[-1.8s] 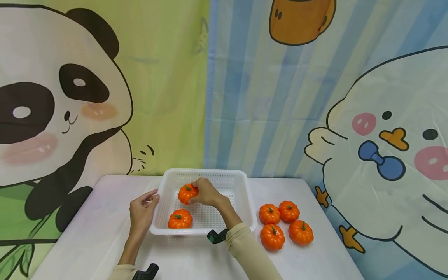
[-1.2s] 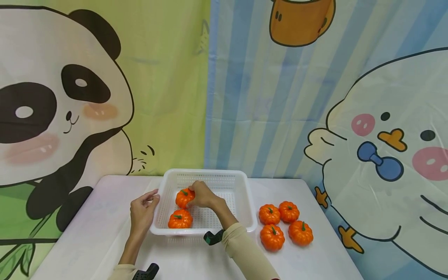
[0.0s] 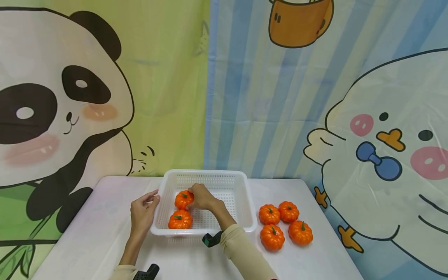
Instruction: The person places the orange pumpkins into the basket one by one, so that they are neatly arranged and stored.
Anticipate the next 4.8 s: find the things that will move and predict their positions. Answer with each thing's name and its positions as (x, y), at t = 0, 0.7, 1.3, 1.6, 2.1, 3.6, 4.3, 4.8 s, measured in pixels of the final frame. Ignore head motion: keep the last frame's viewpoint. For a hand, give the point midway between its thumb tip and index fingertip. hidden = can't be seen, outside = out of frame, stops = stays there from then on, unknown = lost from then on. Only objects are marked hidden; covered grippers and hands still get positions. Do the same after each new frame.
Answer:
right hand: (184, 201) (194, 192) (212, 185) (228, 182) (246, 184) (280, 196) (285, 204) (286, 209)

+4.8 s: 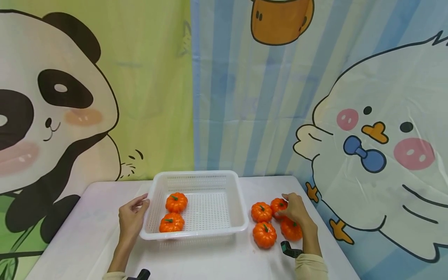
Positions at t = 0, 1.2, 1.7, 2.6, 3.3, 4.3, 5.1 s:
small orange pumpkin: (279, 208) (279, 207) (280, 205) (281, 200) (278, 198) (273, 195) (264, 193)
right hand: (278, 206) (277, 206) (278, 203) (279, 200) (276, 197) (271, 194) (261, 193)

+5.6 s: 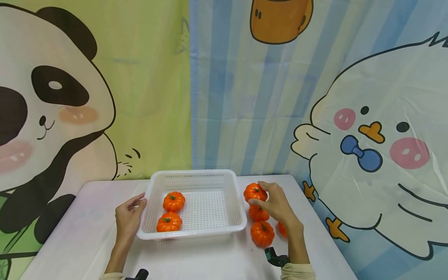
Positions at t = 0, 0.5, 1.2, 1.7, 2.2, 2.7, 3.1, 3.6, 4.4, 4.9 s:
small orange pumpkin: (255, 194) (247, 193) (234, 194) (222, 197) (212, 202) (204, 208) (201, 211) (199, 214) (195, 218) (193, 219)
right hand: (251, 193) (242, 193) (227, 195) (216, 201) (205, 208) (198, 212) (195, 213) (193, 217) (191, 220) (189, 221)

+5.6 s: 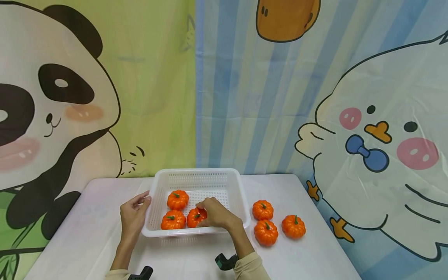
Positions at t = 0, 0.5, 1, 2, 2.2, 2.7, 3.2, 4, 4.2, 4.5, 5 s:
right hand: (194, 219) (196, 215) (209, 206) (240, 198) (246, 198) (255, 201) (257, 205) (261, 208) stops

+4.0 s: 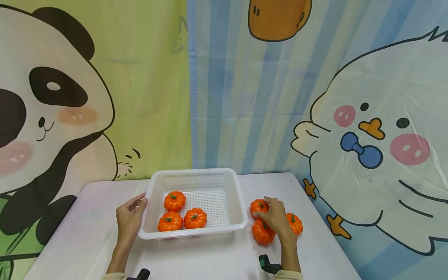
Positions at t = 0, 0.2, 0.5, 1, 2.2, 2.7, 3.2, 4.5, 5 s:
small orange pumpkin: (260, 209) (260, 209) (260, 209) (260, 209) (260, 206) (261, 204) (262, 202) (263, 199) (263, 197)
right hand: (258, 207) (259, 207) (259, 207) (259, 208) (260, 205) (261, 203) (262, 201) (263, 198) (263, 196)

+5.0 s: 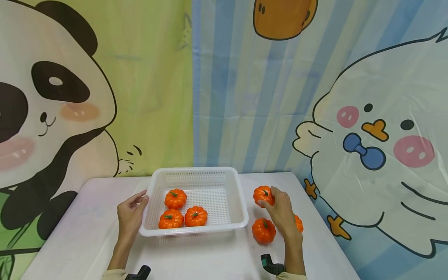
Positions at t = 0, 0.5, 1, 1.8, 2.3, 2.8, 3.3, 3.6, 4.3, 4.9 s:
small orange pumpkin: (264, 196) (263, 194) (260, 192) (247, 188) (241, 188) (236, 188) (232, 188) (229, 189) (221, 188) (213, 189)
right hand: (264, 195) (264, 194) (260, 191) (245, 188) (239, 188) (234, 188) (230, 188) (226, 190) (216, 190) (209, 193)

